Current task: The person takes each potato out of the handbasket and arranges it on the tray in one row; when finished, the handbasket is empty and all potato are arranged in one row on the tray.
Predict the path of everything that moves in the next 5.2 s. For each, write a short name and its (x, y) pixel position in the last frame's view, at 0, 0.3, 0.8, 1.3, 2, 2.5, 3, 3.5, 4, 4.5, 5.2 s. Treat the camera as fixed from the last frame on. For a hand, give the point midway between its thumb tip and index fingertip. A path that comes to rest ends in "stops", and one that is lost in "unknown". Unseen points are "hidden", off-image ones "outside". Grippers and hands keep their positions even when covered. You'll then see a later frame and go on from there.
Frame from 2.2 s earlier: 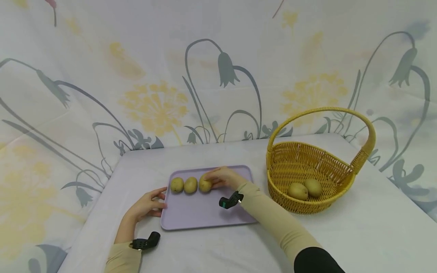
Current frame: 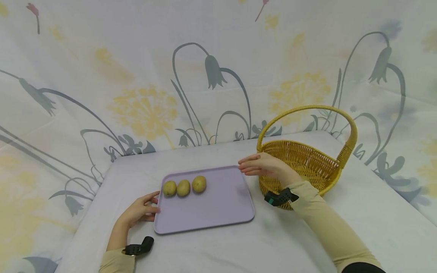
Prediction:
yellow potato: (302, 183) (302, 183) (302, 183) (302, 183) (302, 183) (302, 185) (300, 183) (298, 181) (286, 163) (271, 166) (241, 173)
right hand: (244, 162) (255, 161) (274, 157) (288, 157) (295, 172) (298, 178) unknown

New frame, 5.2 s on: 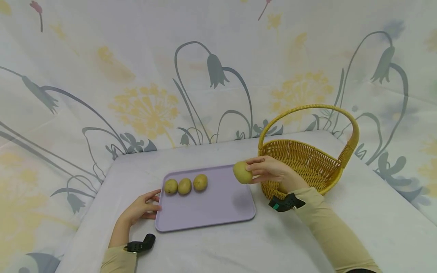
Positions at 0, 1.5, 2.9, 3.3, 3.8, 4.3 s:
yellow potato: (243, 172) (216, 180) stops
right hand: (247, 165) (220, 174) (239, 167) (264, 169) (281, 161) (283, 180)

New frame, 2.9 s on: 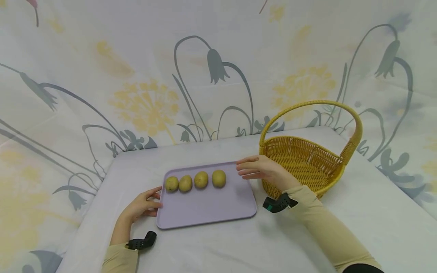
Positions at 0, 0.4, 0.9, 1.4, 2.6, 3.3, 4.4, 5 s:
yellow potato: (289, 185) (289, 185) (289, 185) (289, 185) (285, 170) (272, 166) (230, 175) (232, 176)
right hand: (240, 164) (265, 167) (283, 158) (285, 177) (285, 164) (273, 161) (233, 169) (233, 170)

